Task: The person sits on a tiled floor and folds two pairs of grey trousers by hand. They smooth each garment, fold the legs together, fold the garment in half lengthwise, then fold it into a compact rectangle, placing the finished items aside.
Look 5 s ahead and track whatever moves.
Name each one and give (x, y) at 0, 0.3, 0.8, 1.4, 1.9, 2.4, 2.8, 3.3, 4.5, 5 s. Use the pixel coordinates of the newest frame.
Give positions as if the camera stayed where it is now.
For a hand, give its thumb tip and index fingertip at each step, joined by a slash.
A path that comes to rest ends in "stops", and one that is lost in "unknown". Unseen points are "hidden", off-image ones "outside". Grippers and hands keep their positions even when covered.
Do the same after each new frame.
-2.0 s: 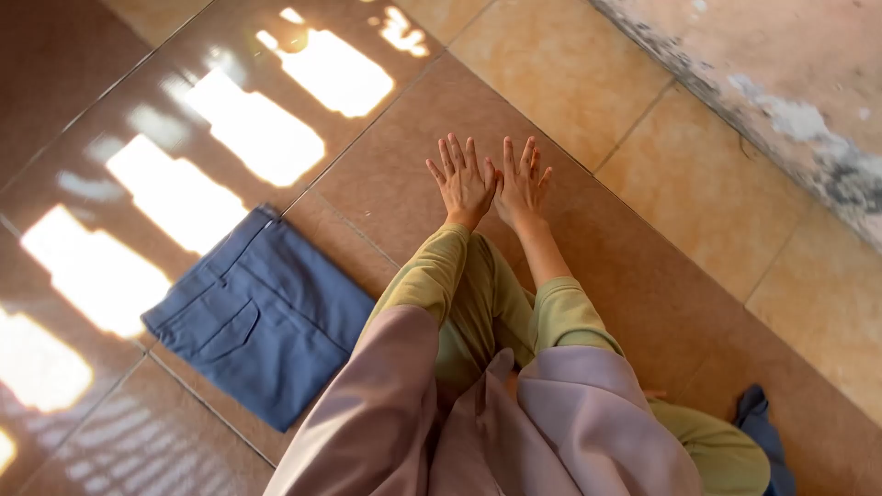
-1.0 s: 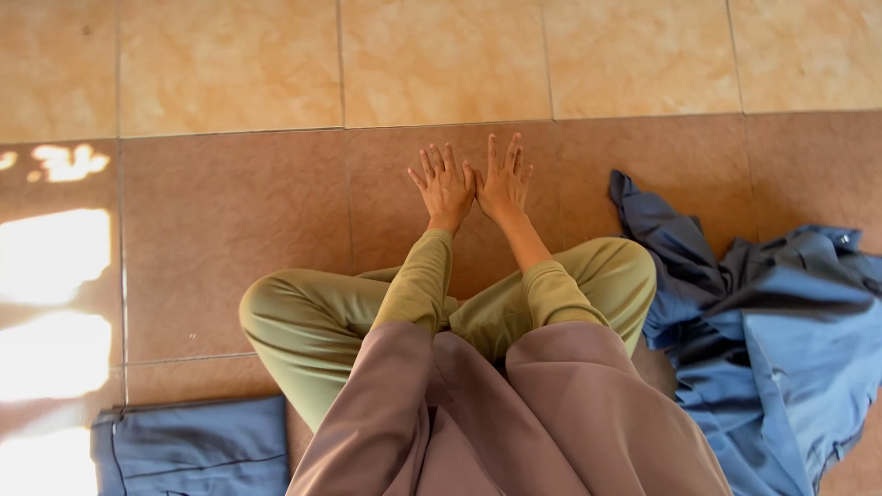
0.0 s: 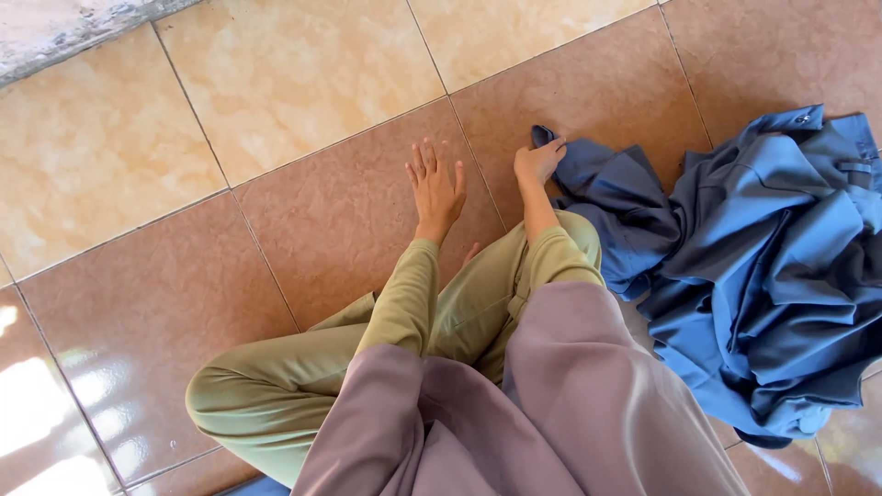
grey-blue trousers: (620, 209) (612, 206) (581, 196) (486, 164) (422, 165) (388, 215) (252, 208) (235, 306) (179, 394) (136, 427)
left hand: (460, 166)/(444, 144) (475, 163)/(465, 147) (422, 125)/(416, 124) (404, 150)/(374, 142) (364, 178)/(353, 173) (379, 250)/(384, 238) (242, 272)/(226, 241) (251, 303)/(235, 301) (266, 378)/(256, 362) (252, 347)/(237, 335)
right hand: (534, 151)/(564, 137) (520, 148)/(519, 151) (488, 140)/(456, 152) (443, 166)/(437, 166) (479, 137)/(466, 158) (419, 165)/(416, 158) (343, 168)/(320, 122) (380, 318)/(383, 291) (282, 280)/(293, 257) (261, 366)/(244, 352)

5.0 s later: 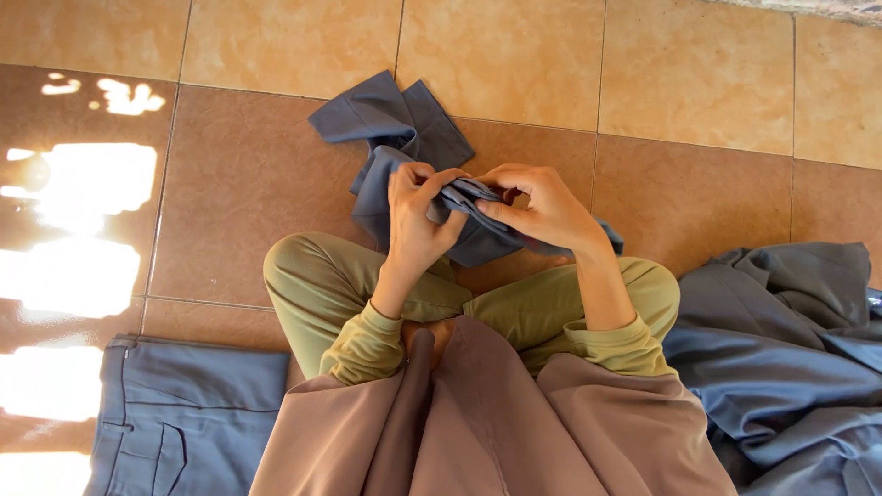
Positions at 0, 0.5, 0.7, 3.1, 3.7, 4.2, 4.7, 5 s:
grey-blue trousers: (420, 179) (427, 186) (432, 188) (393, 118) (487, 3) (463, 123) (459, 116) (436, 121)
left hand: (461, 196)/(467, 177) (405, 182)/(391, 174) (396, 180)/(376, 162) unknown
right hand: (477, 207)/(468, 191) (488, 241)/(502, 175) (542, 204)/(544, 194) (520, 219)/(523, 210) unknown

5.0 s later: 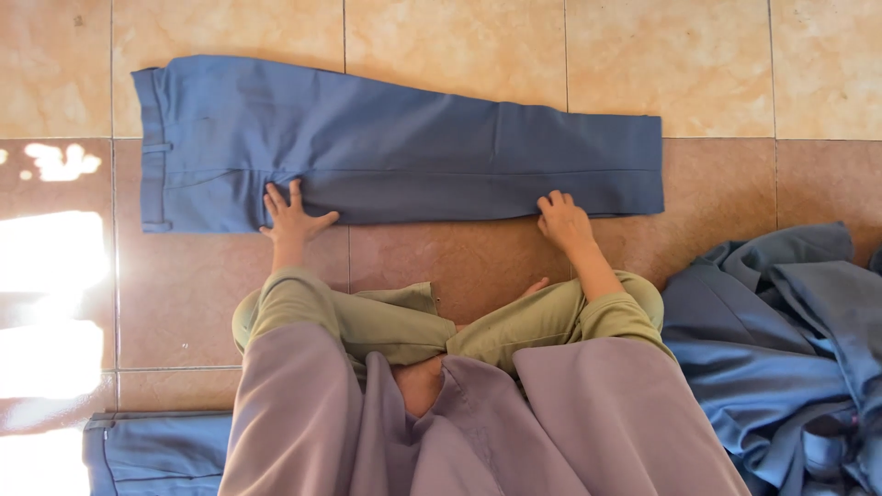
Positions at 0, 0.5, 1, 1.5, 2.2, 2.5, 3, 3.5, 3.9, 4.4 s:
grey-blue trousers: (393, 152) (346, 171) (348, 170) (352, 171) (353, 174) (352, 173) (374, 176) (390, 182) (384, 186) (376, 189)
left hand: (337, 213)/(292, 181) (293, 227)/(250, 199) (372, 208)/(325, 181) (374, 208)/(322, 183) (374, 210)/(325, 185) (373, 210)/(325, 186) (386, 216)/(335, 189) (422, 228)/(368, 195) (461, 211)/(443, 192) (481, 209)/(475, 180)
right hand: (543, 218)/(544, 207) (528, 221)/(525, 213) (594, 178)/(619, 173) (626, 172)/(628, 173) (594, 187)/(609, 177) (593, 188)/(612, 184) (628, 164)/(625, 160) (608, 159)/(615, 150) (548, 166)/(569, 149) (536, 173)/(551, 164)

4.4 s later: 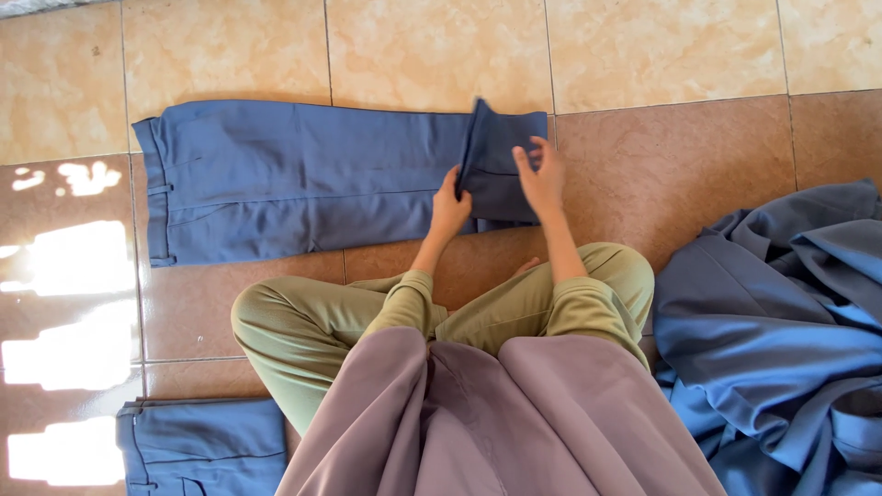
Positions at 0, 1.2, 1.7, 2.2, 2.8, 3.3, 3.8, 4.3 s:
grey-blue trousers: (358, 179) (314, 171) (363, 175) (380, 179) (444, 174) (400, 178) (393, 176) (384, 174)
left hand: (465, 192)/(458, 165) (328, 211)/(309, 201) (389, 214)/(369, 186) (412, 217)/(398, 189) (477, 225)/(463, 195) (480, 178)/(473, 169) (419, 175)/(417, 159) (376, 196)/(366, 190)
right hand: (514, 151)/(532, 141) (472, 190)/(483, 183) (526, 167)/(530, 166) (529, 160)/(546, 159) (609, 145)/(604, 133) (480, 181)/(484, 156) (494, 178)/(502, 169) (476, 193)/(487, 187)

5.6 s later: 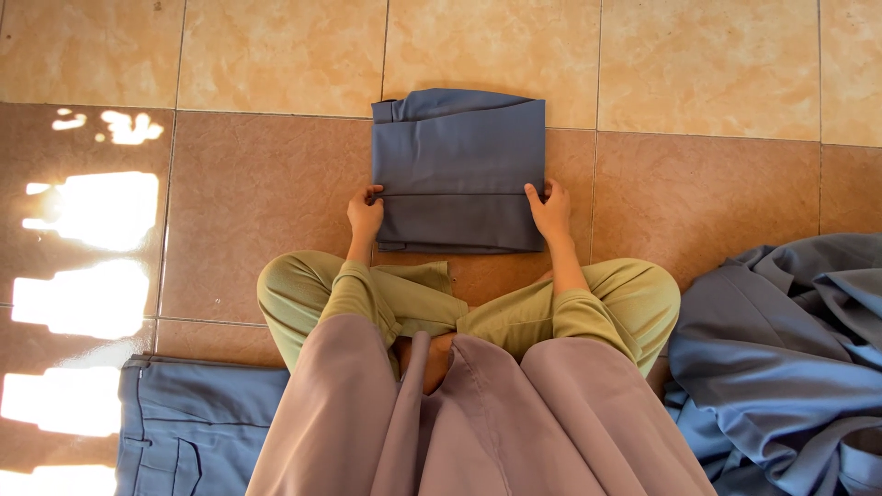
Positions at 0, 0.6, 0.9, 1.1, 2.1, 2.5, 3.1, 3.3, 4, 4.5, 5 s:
grey-blue trousers: (459, 174) (477, 188) (517, 99) (498, 61) (476, 169) (474, 172) (485, 176) (486, 180) (262, 237) (199, 423) (242, 407)
left hand: (379, 202)/(380, 189) (394, 210)/(384, 195) (393, 205)/(390, 198) (385, 201)/(384, 196) (460, 216)/(440, 177) (427, 198)/(395, 174) (436, 199)/(422, 206) (421, 191)/(418, 194) (71, 401)/(102, 384) outside outside
right hand: (524, 184)/(547, 182) (513, 173)/(536, 172) (530, 64)/(538, 68) (490, 120)/(449, 89) (471, 201)/(488, 172) (508, 187)/(533, 166) (521, 171)/(533, 179) (519, 170)/(533, 177) (152, 266)/(175, 253) (121, 437)/(139, 423) (230, 395)/(218, 381)

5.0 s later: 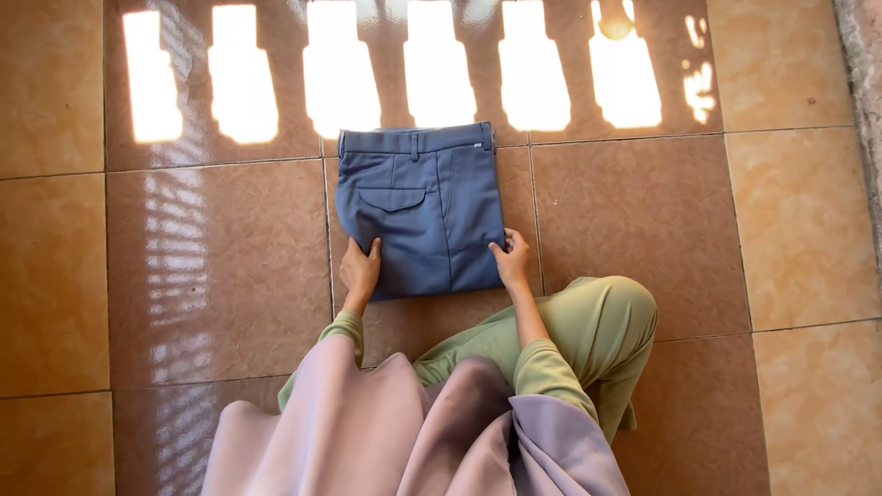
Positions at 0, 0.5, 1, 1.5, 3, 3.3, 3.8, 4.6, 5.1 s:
left hand: (376, 240)/(363, 243) (400, 237)/(359, 206) (427, 246)/(403, 216) (430, 245)/(406, 216) outside/(831, 479) outside outside outside outside
right hand: (490, 244)/(500, 228) (456, 242)/(485, 210) (433, 256)/(440, 225) (435, 258)/(442, 225) outside outside outside outside outside

